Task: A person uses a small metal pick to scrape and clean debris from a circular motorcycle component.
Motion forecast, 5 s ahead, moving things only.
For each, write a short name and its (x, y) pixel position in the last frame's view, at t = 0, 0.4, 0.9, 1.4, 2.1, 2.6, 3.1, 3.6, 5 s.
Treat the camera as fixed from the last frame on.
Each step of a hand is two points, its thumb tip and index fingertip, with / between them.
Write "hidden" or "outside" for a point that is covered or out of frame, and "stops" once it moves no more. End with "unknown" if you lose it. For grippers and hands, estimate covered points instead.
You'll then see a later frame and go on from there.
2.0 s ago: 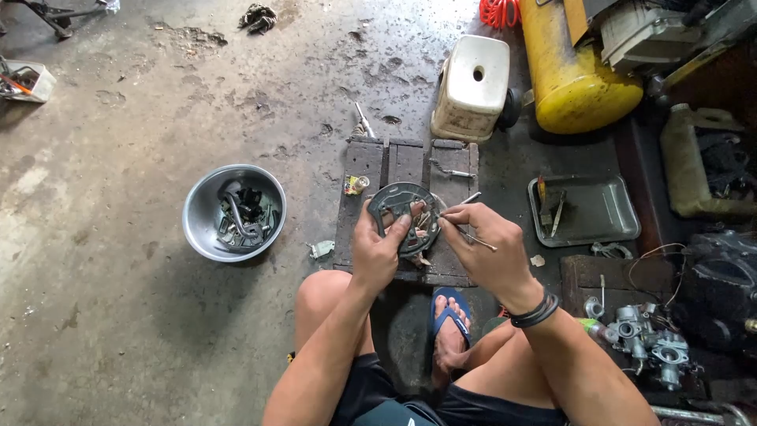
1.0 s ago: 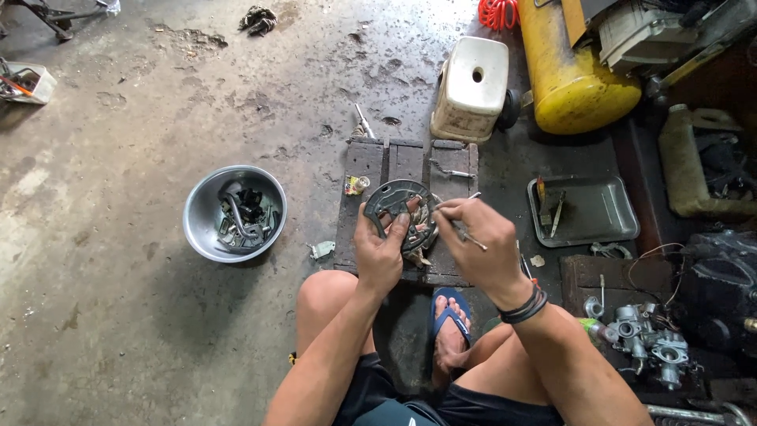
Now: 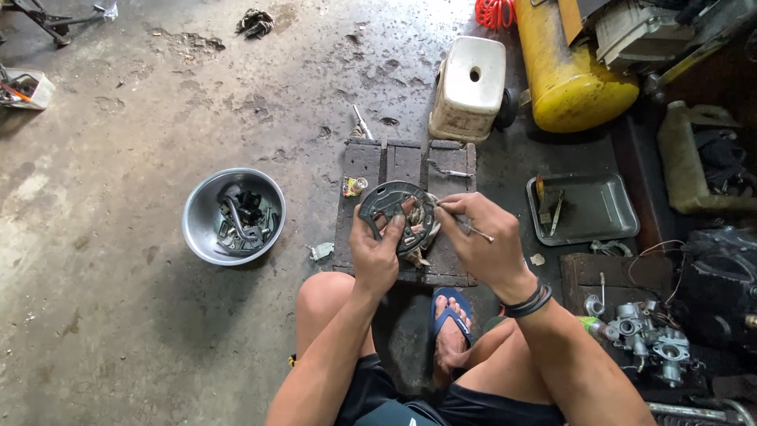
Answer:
thin metal pick: (464, 224) (463, 221) (458, 219) (445, 230) (453, 226) (456, 223) (470, 225) (472, 227) (461, 225)
right hand: (438, 207)/(443, 212) (438, 204)/(444, 208) (434, 205)/(440, 207) (419, 212)/(426, 215) (427, 206)/(433, 210) (431, 204)/(436, 209) (441, 215)/(446, 216) (444, 221)/(450, 223) (442, 218)/(451, 217)

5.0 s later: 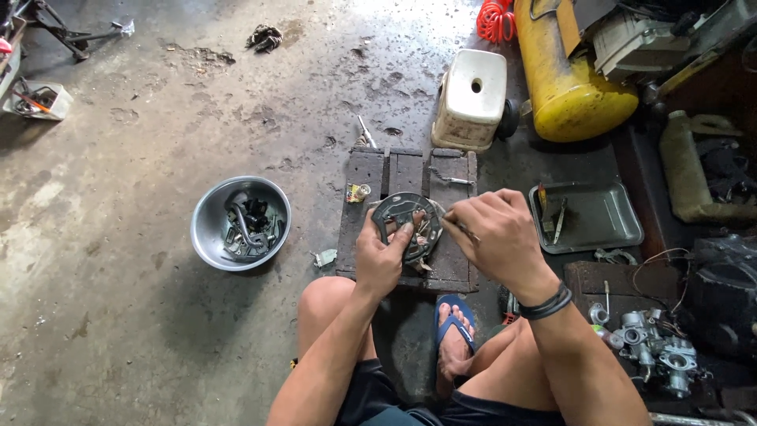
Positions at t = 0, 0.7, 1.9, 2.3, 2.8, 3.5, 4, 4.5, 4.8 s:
thin metal pick: (462, 228) (456, 230) (502, 227) (495, 246) (488, 242) (483, 238) (484, 235) (469, 243) (478, 236)
right hand: (443, 222)/(453, 221) (444, 228)/(449, 227) (476, 212)/(470, 212) (469, 238)/(473, 232) (464, 229)/(465, 229) (459, 226)/(461, 225) (457, 222)/(460, 224) (445, 231)/(447, 232) (456, 222)/(457, 223)

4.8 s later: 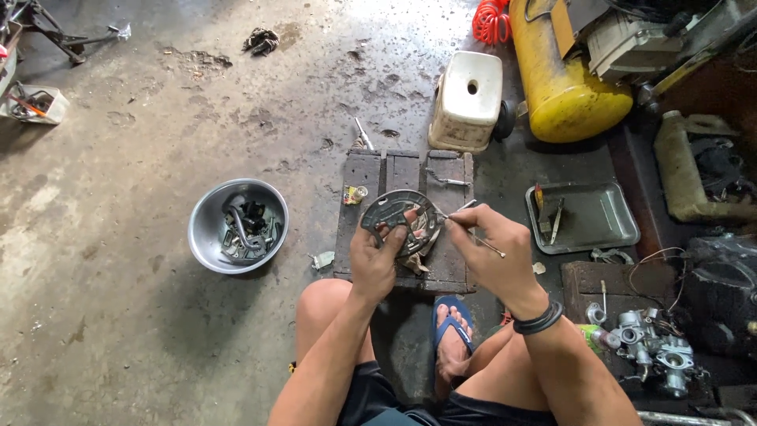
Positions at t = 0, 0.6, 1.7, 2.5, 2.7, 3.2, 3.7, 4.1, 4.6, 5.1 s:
thin metal pick: (473, 237) (473, 238) (474, 242) (489, 247) (468, 255) (461, 263) (466, 261) (461, 269) (466, 263) (469, 259)
left hand: (404, 229)/(396, 213) (399, 227)/(390, 208) (400, 227)/(396, 215) (384, 216)/(389, 212) (387, 217)/(389, 215) (391, 219)/(388, 214) stops
right hand: (451, 222)/(453, 224) (448, 224)/(452, 225) (450, 234)/(451, 231) (459, 234)/(462, 224) (444, 242)/(448, 235) (433, 246)/(437, 246) (438, 247)/(442, 248) (435, 258)/(442, 261) (440, 254)/(444, 255) (445, 248)/(452, 250)

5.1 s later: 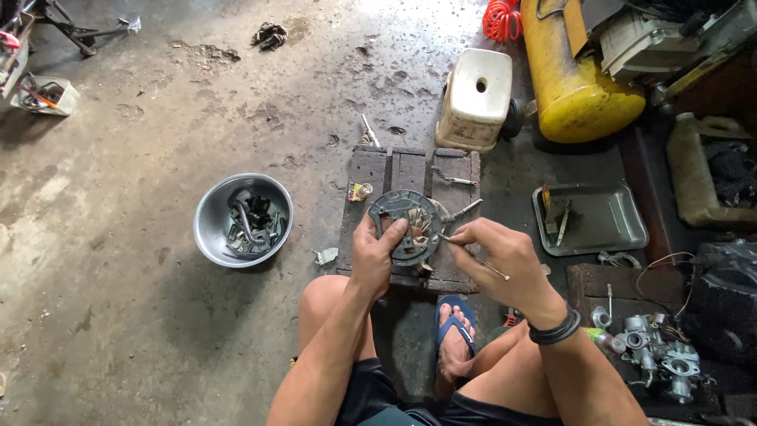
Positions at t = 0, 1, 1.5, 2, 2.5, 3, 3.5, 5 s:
round dark metal motorcycle plate: (405, 227) (395, 222) (405, 222) (408, 226) (410, 228) (409, 233) (404, 237) (417, 237)
thin metal pick: (474, 257) (497, 255) (487, 226) (490, 217) (469, 237) (455, 238) (429, 226) (440, 231)
left hand: (401, 217)/(396, 211) (385, 213)/(384, 210) (413, 233)/(412, 224) (423, 239)/(413, 232) (419, 245)/(414, 235) (296, 252)/(300, 249) (363, 226)/(349, 199) (412, 256)/(409, 243)
right hand: (450, 245)/(457, 247) (466, 242)/(465, 240) (485, 230)/(472, 194) (495, 219)/(493, 211) (451, 240)/(447, 232) (444, 234)/(440, 230) (421, 228)/(415, 221) (443, 234)/(450, 239)

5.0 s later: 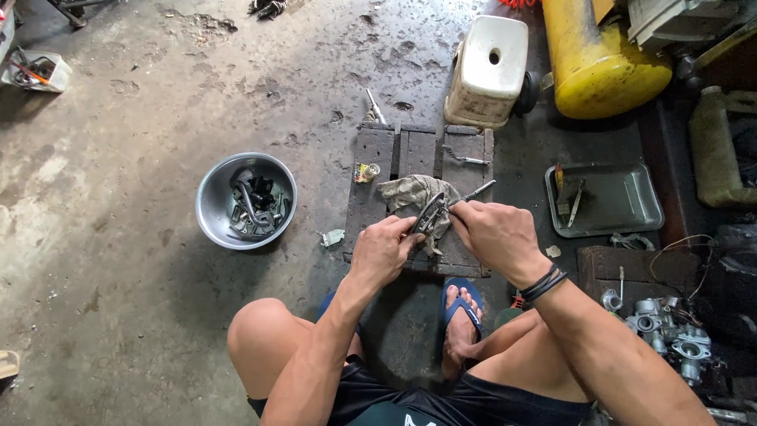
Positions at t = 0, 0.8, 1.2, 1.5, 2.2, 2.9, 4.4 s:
left hand: (421, 238)/(418, 225) (420, 239)/(420, 226) (421, 240)/(419, 225) (421, 240)/(418, 224) (420, 240)/(418, 224) (420, 241)/(419, 226) (414, 233)/(408, 210)

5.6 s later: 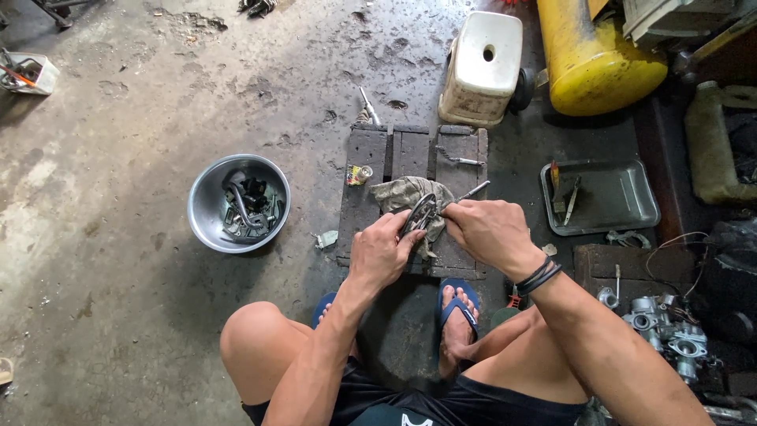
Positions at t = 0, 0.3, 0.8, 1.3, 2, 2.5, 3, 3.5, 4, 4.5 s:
round dark metal motorcycle plate: (418, 218) (418, 218) (418, 217) (419, 219) (420, 218) (425, 216) (430, 218) (434, 210) stops
thin metal pick: (442, 215) (445, 212) (443, 215) (446, 212) (445, 215) (449, 206) (464, 213) (455, 218) stops
left hand: (422, 235)/(413, 214) (423, 234)/(414, 215) (422, 235)/(414, 215) (424, 235)/(416, 215) (424, 236)/(416, 216) (422, 234)/(415, 207) (433, 228)/(430, 204) (438, 218)/(431, 202) stops
right hand: (444, 220)/(460, 226) (448, 213)/(462, 223) (447, 220)/(456, 222) (453, 216)/(461, 220) (452, 216)/(461, 224) (458, 212)/(462, 212) (475, 214)/(482, 218) (462, 222)/(475, 227) stops

